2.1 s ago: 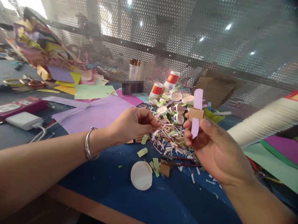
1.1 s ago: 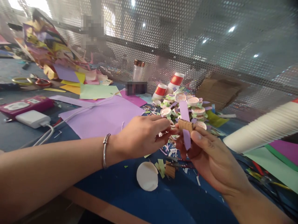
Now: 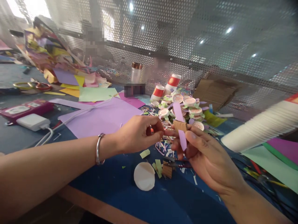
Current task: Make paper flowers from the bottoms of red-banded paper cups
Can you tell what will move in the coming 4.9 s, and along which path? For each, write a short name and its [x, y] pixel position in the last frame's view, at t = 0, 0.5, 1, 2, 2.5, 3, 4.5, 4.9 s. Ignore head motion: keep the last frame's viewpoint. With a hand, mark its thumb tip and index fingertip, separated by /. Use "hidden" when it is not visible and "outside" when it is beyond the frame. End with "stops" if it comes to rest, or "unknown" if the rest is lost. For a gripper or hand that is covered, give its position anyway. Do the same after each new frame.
purple paper strip with cardboard square: [180, 126] [175, 127] [175, 128] [182, 124] [173, 131] [169, 132] [165, 134] [167, 134]
white paper cup bottom: hidden hidden hidden [134, 129] [134, 129] [134, 123] [166, 131] [169, 132]
left hand: [159, 133]/[161, 136] [155, 135]/[154, 138] [155, 135]/[154, 138] [148, 116]/[145, 119] [131, 123]/[133, 123] [135, 119]/[137, 120] [165, 140]/[166, 125] [168, 142]/[169, 126]
right hand: [183, 130]/[175, 125] [178, 132]/[170, 125] [178, 133]/[170, 126] [185, 128]/[178, 127] [173, 135]/[170, 130] [170, 138]/[168, 131] [171, 136]/[171, 129] [172, 134]/[173, 130]

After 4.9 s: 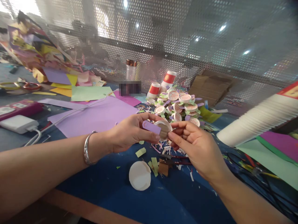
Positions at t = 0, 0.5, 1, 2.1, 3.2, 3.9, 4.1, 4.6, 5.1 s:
purple paper strip with cardboard square: [162, 132] [164, 132] [163, 132] [161, 133] [149, 116] [147, 119] [150, 119] [156, 131] [152, 137]
white paper cup bottom: [140, 175] [140, 175] [140, 175] [140, 175] [145, 169] [149, 155] [153, 150] [166, 136] [162, 140]
white paper cup bottom: [163, 129] [163, 131] [163, 130] [160, 131] [145, 115] [146, 116] [148, 118] [155, 128] [154, 135]
left hand: [163, 140]/[164, 124] [164, 145]/[165, 122] [164, 145]/[164, 122] [162, 141]/[163, 124] [149, 117]/[150, 110] [151, 120]/[150, 110] [152, 126]/[152, 113] [158, 141]/[161, 124] [158, 150]/[163, 132]
right hand: [167, 131]/[168, 128] [169, 130]/[171, 129] [170, 129]/[171, 128] [160, 140]/[164, 124] [149, 168]/[154, 174] [150, 163]/[146, 146] [156, 157]/[151, 141] [167, 145]/[164, 127] [165, 145]/[159, 130]

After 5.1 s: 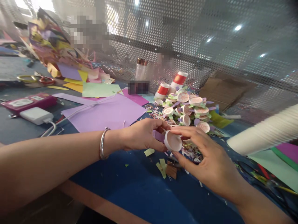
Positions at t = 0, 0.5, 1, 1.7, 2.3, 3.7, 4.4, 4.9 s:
white paper cup bottom: [173, 141] [173, 142] [173, 142] [174, 144] [174, 146] [176, 134] [173, 143] [173, 143]
white paper cup bottom: [165, 136] [165, 137] [166, 139] [166, 140] [167, 143] [171, 129] [170, 137] [170, 136]
left hand: [169, 152]/[173, 134] [168, 152]/[172, 137] [173, 157]/[170, 137] [168, 155]/[173, 137] [165, 155]/[171, 138] [173, 144]/[171, 127] [176, 150]/[167, 137] [174, 150]/[166, 137]
right hand: [176, 147]/[171, 131] [175, 149]/[169, 132] [174, 148]/[170, 132] [176, 150]/[171, 133] [176, 152]/[171, 136] [184, 137]/[182, 128] [184, 141]/[179, 141] [185, 142]/[182, 142]

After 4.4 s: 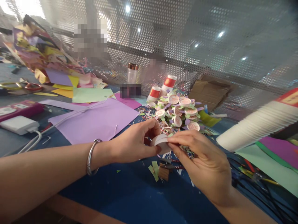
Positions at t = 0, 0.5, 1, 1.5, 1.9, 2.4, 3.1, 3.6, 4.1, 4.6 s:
purple paper strip with cardboard square: hidden hidden [174, 134] [167, 129] [162, 137] [161, 142] [162, 146] [161, 148] stops
white paper cup bottom: [162, 146] [162, 146] [162, 143] [162, 139] [163, 143] [168, 142] [169, 140] [168, 143] [168, 145] [170, 143]
white paper cup bottom: [159, 139] [159, 139] [161, 135] [159, 132] [156, 140] [163, 137] [163, 136] [163, 139] stops
left hand: [165, 152]/[157, 140] [163, 152]/[156, 140] [166, 150]/[169, 138] [167, 142]/[159, 133] [160, 151]/[162, 145] [176, 158]/[167, 155] [166, 153]/[158, 148] [167, 158]/[158, 149] [166, 159]/[161, 151] [165, 160]/[160, 152]
right hand: [173, 142]/[168, 143] [173, 143]/[170, 143] [175, 143]/[175, 142] [174, 143]/[175, 140] [174, 142]/[172, 138] [174, 143]/[168, 138] [170, 145]/[170, 134] [168, 148]/[169, 138] [168, 150]/[168, 141] [169, 151]/[170, 140]

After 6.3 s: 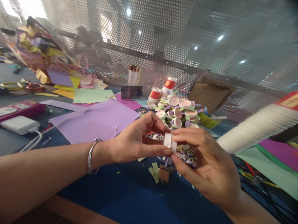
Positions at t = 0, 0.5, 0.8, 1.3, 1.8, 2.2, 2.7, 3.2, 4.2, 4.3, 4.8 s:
purple paper strip with cardboard square: [167, 159] [167, 162] [170, 148] [175, 126] [173, 129] [170, 133] [163, 132] [163, 133] [161, 130] stops
white paper cup bottom: [173, 144] [172, 146] [172, 141] [176, 143] [174, 143] [172, 142] [164, 142] [167, 145] [164, 141] stops
white paper cup bottom: [168, 141] [167, 142] [165, 141] [168, 146] [167, 142] [166, 139] [158, 141] [160, 143] [159, 139] stops
left hand: [172, 155]/[162, 133] [172, 154]/[162, 133] [171, 155]/[165, 134] [169, 158]/[174, 150] [173, 160]/[168, 132] [171, 150]/[167, 135] [160, 150]/[161, 136] [170, 150]/[162, 132] [170, 144]/[159, 125] [169, 145]/[159, 126] [165, 149]/[159, 126]
right hand: [171, 153]/[172, 141] [172, 155]/[173, 141] [175, 153]/[176, 135] [172, 149]/[169, 132] [171, 150]/[171, 133] [165, 155]/[169, 134] [160, 156]/[163, 133] [159, 157]/[164, 136] [161, 152]/[162, 136] [161, 152]/[162, 136] [159, 154]/[161, 137]

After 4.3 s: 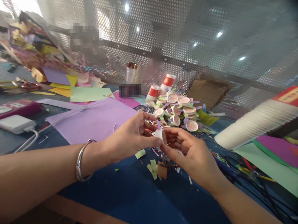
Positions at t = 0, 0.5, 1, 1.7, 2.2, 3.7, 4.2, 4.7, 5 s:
purple paper strip with cardboard square: [159, 127] [158, 128] [159, 126] [161, 143] [162, 143] [163, 128] [165, 127] [161, 115] [162, 119]
white paper cup bottom: [162, 138] [162, 139] [162, 138] [162, 138] [163, 136] [166, 136] [166, 135] [166, 128] [165, 122]
white paper cup bottom: [157, 136] [156, 138] [157, 136] hidden hidden [160, 133] [162, 132] [159, 127] [157, 122]
left hand: [167, 142]/[157, 123] [163, 146]/[157, 123] [163, 143]/[157, 121] [162, 136]/[157, 119] [159, 134]/[158, 127] [167, 145]/[162, 140] [170, 143]/[157, 139] [162, 125]/[157, 127] [158, 119]/[153, 121]
right hand: [159, 149]/[160, 133] [157, 151]/[159, 134] [158, 150]/[161, 133] [163, 138]/[162, 132] [168, 132]/[167, 132] [163, 145]/[168, 126] [164, 145]/[168, 126] [168, 140]/[172, 123] [167, 136]/[166, 142]

